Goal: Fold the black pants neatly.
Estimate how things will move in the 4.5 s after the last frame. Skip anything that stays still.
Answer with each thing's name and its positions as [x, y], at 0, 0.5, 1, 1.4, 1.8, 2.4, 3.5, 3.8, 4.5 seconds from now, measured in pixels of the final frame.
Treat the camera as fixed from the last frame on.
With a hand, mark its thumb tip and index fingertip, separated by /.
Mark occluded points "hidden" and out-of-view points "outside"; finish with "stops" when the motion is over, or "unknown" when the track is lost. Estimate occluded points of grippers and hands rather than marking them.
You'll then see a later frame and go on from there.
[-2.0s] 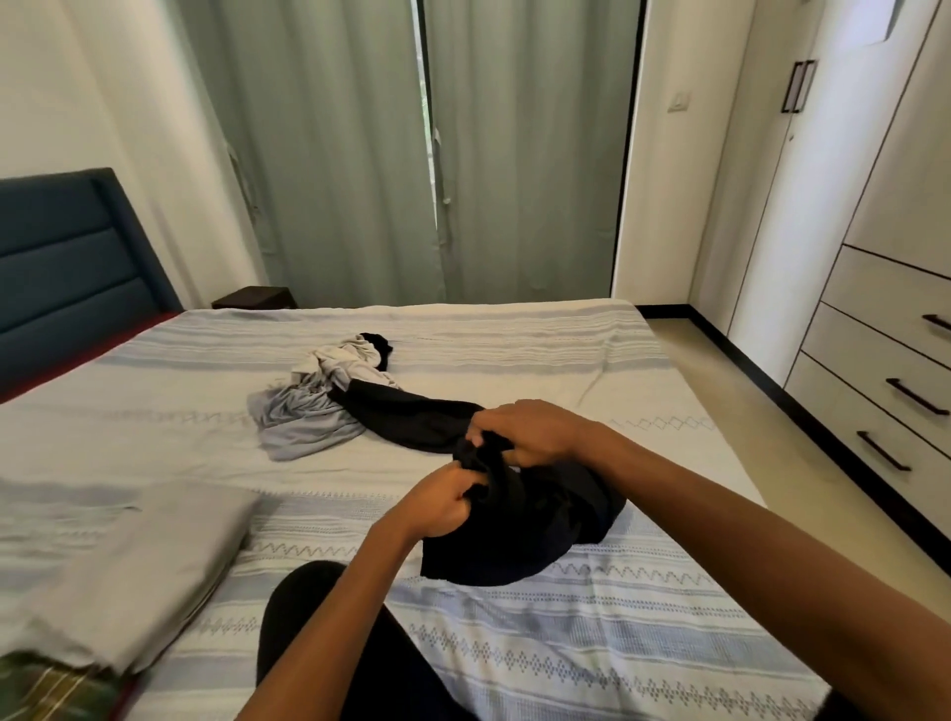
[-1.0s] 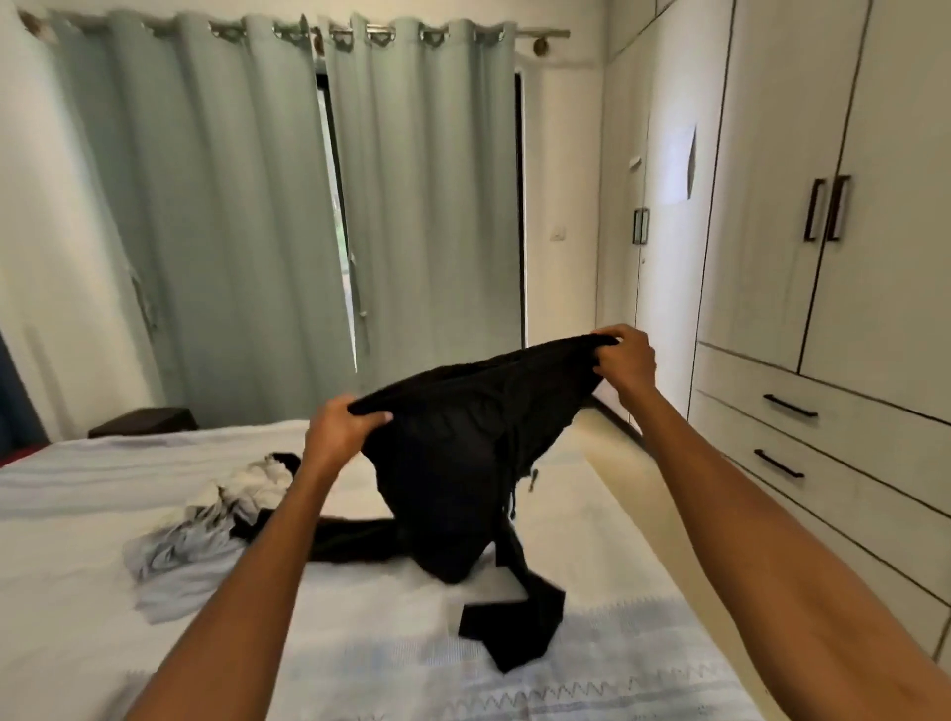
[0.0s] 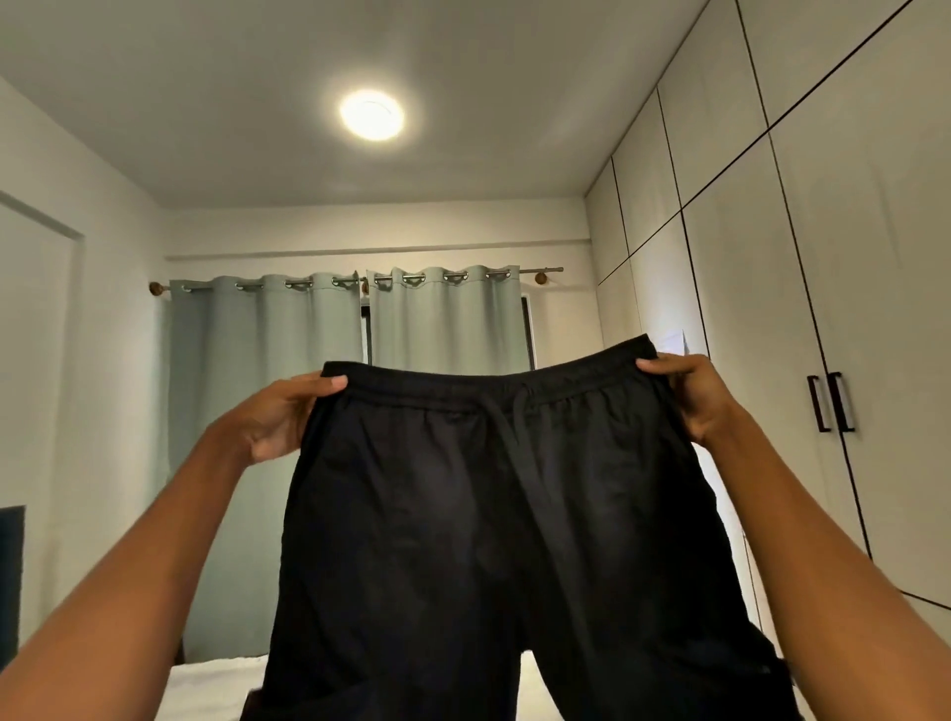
black pants: [505, 572] [482, 638] [491, 655] [495, 688] [503, 664] [513, 712] [486, 430] [515, 582] outside
left hand: [349, 396]/[370, 391] [438, 484]/[432, 495] [442, 555]/[469, 525] [444, 550]/[436, 535] [452, 491]/[444, 496] [466, 581]/[461, 590] [458, 406]/[457, 403] [480, 610]/[481, 603] outside
right hand: [637, 372]/[619, 368] [512, 467]/[523, 464] [490, 506]/[490, 493] [543, 506]/[529, 485] [552, 463]/[549, 459] [541, 555]/[542, 571] [518, 392]/[510, 394] [552, 573]/[546, 571] outside

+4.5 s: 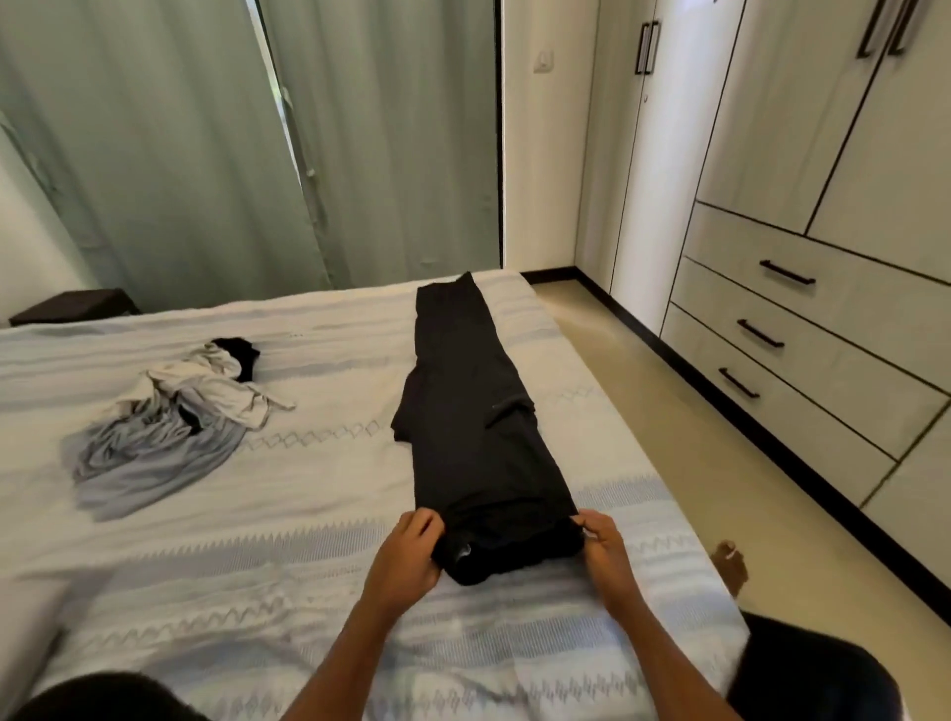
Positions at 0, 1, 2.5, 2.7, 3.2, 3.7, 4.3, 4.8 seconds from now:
black pants: [478, 431] [480, 513] [477, 490] [475, 485] [474, 453] [468, 416] [461, 396] [464, 408]
left hand: [434, 571]/[441, 544] [453, 658]/[421, 700] [390, 474]/[382, 504] [386, 477]/[379, 479] [430, 384]/[420, 402] [427, 334]/[421, 331] [433, 306]/[431, 316] [430, 312]/[420, 316]
right hand: [581, 540]/[563, 534] [573, 640]/[604, 655] [539, 450]/[547, 447] [537, 440]/[545, 437] [495, 373]/[512, 375] [473, 328]/[487, 325] [477, 304]/[479, 306] [477, 303]/[478, 301]

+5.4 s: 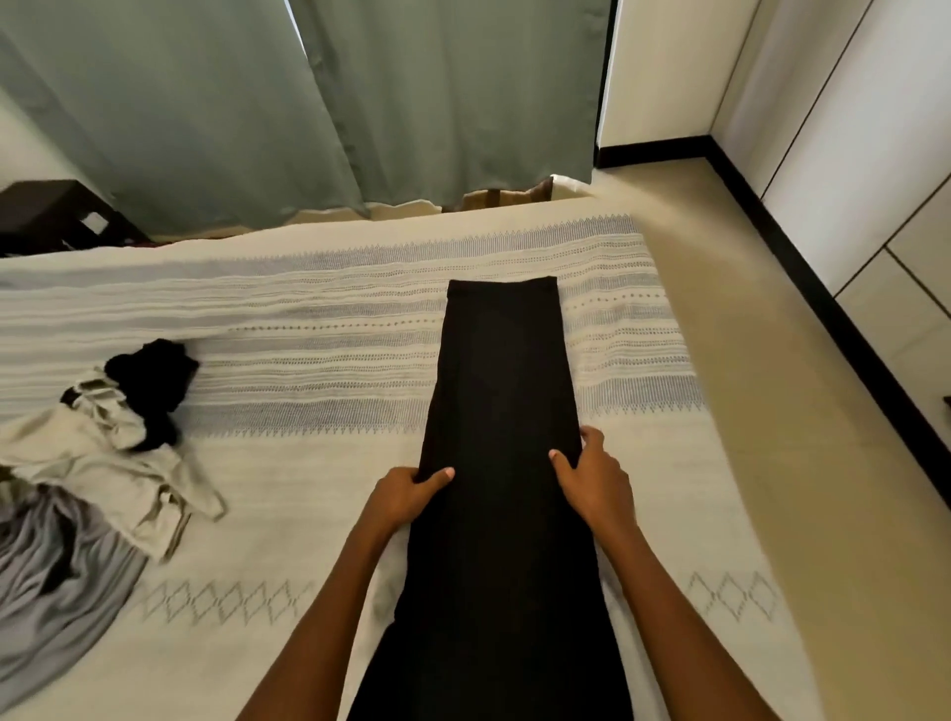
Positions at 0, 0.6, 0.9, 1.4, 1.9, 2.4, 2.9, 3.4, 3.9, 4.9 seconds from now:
black pants: [501, 535] [499, 690] outside outside [523, 514] [523, 514] [523, 514] [523, 514] [509, 453] [508, 580]
left hand: [453, 468]/[432, 480] [415, 591]/[391, 625] outside outside outside outside outside [447, 460]/[434, 429] [463, 310]/[466, 310] [422, 525]/[446, 501]
right hand: [553, 450]/[582, 432] [576, 573]/[609, 566] [561, 697]/[624, 661] outside outside outside outside [529, 445]/[549, 415] [532, 305]/[558, 294] [579, 524]/[566, 494]

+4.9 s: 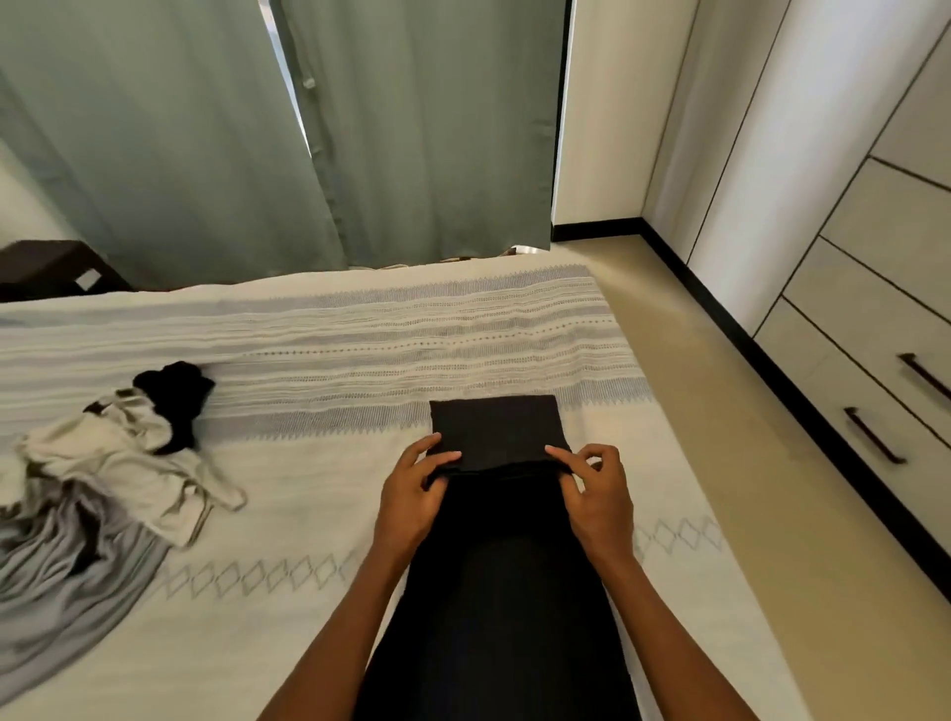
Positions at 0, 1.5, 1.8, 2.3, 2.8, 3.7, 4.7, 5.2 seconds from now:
black pants: [501, 572] [512, 709] [512, 709] [512, 709] outside outside outside outside
left hand: [437, 480]/[457, 456] [458, 593]/[448, 540] [481, 550]/[450, 502] [442, 630]/[411, 571] outside outside outside outside
right hand: [563, 471]/[552, 445] [524, 587]/[538, 536] [513, 543]/[542, 498] [460, 653]/[484, 582] outside outside outside outside

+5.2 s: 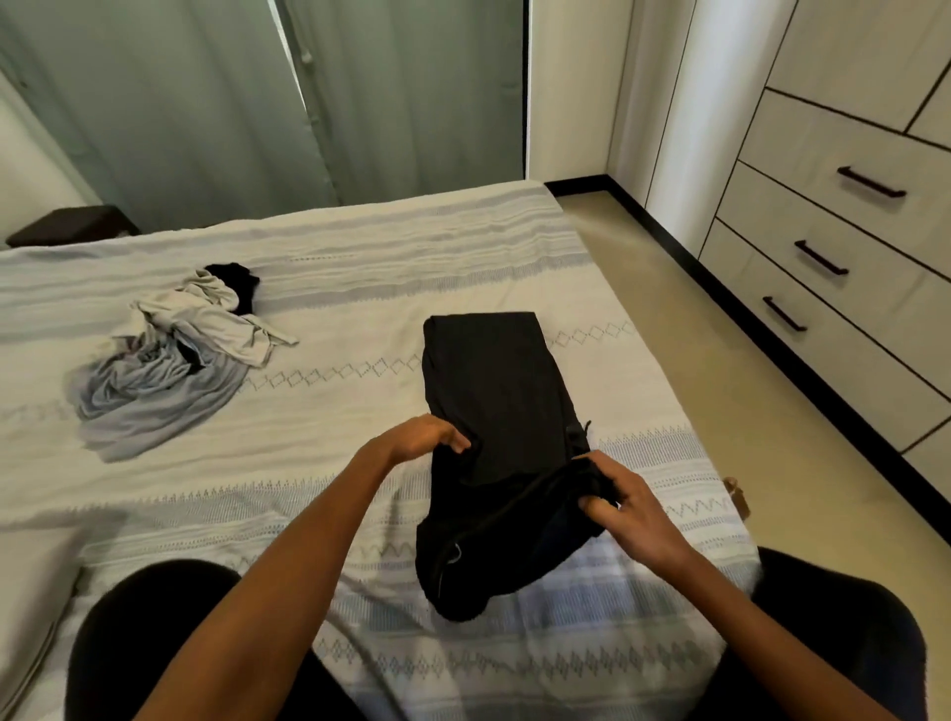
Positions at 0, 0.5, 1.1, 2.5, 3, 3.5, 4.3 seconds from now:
black pants: [502, 453] [494, 370] [498, 383] [493, 379] [493, 379] [493, 379] [495, 366]
left hand: [452, 440]/[465, 457] [422, 437]/[421, 428] [438, 397]/[417, 421] [462, 338]/[456, 318] [472, 355]/[457, 329] [464, 360]/[461, 347] [446, 413]/[442, 401]
right hand: [583, 498]/[566, 483] [529, 269]/[513, 256] [519, 296]/[540, 301] [508, 325]/[518, 300] [504, 341]/[516, 318] [514, 345]/[517, 331] [567, 407]/[565, 374]

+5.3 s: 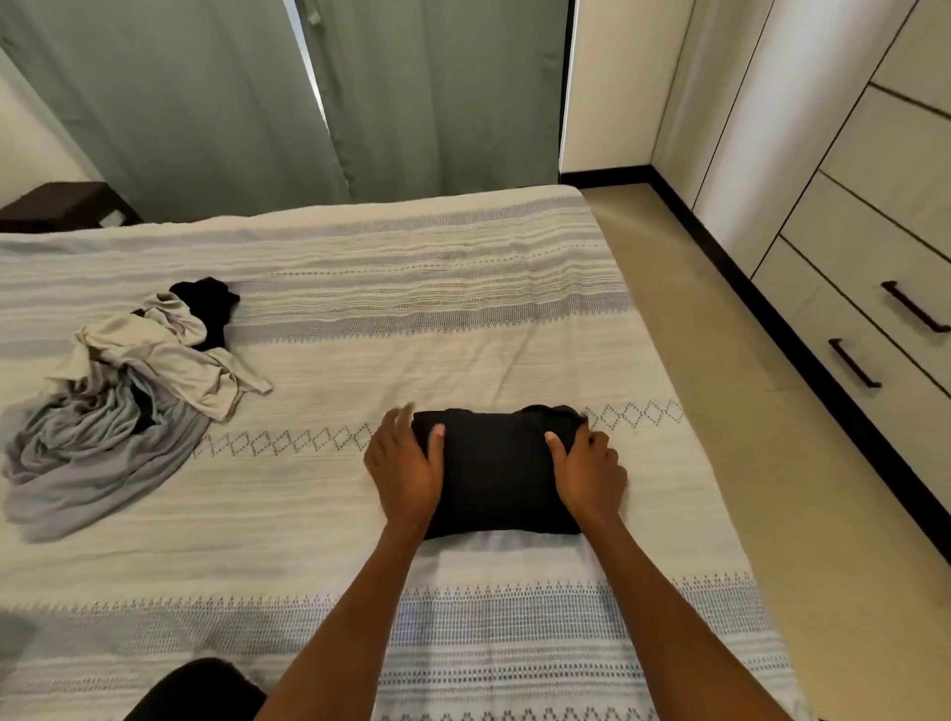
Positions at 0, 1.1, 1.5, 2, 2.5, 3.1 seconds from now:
black pants: [498, 470] [495, 468] [496, 462] [408, 486] outside outside
left hand: [437, 426]/[413, 410] [469, 506]/[458, 442] [448, 520]/[441, 468] [302, 438]/[299, 431] outside outside
right hand: [555, 431]/[588, 424] [523, 508]/[530, 438] [558, 526]/[552, 452] [480, 403]/[492, 381] outside/[21, 537] outside

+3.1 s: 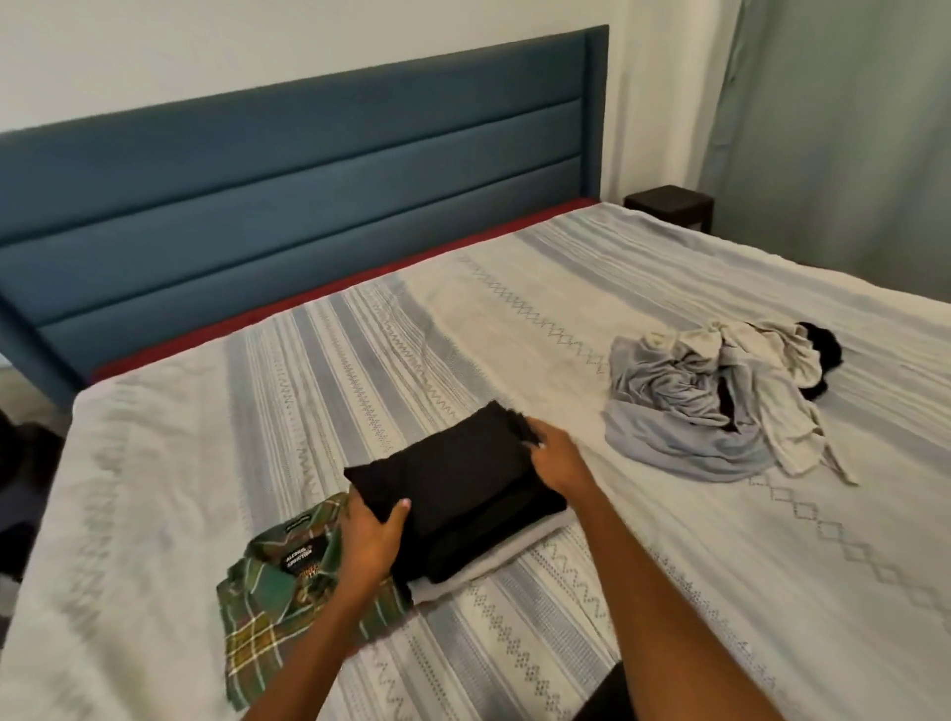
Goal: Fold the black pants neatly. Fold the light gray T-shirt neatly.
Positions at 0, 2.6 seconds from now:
black pants: [458, 491] [488, 496]
light gray T-shirt: [681, 409] outside
left hand: [408, 499]/[373, 480] outside
right hand: [524, 449]/[517, 425] outside

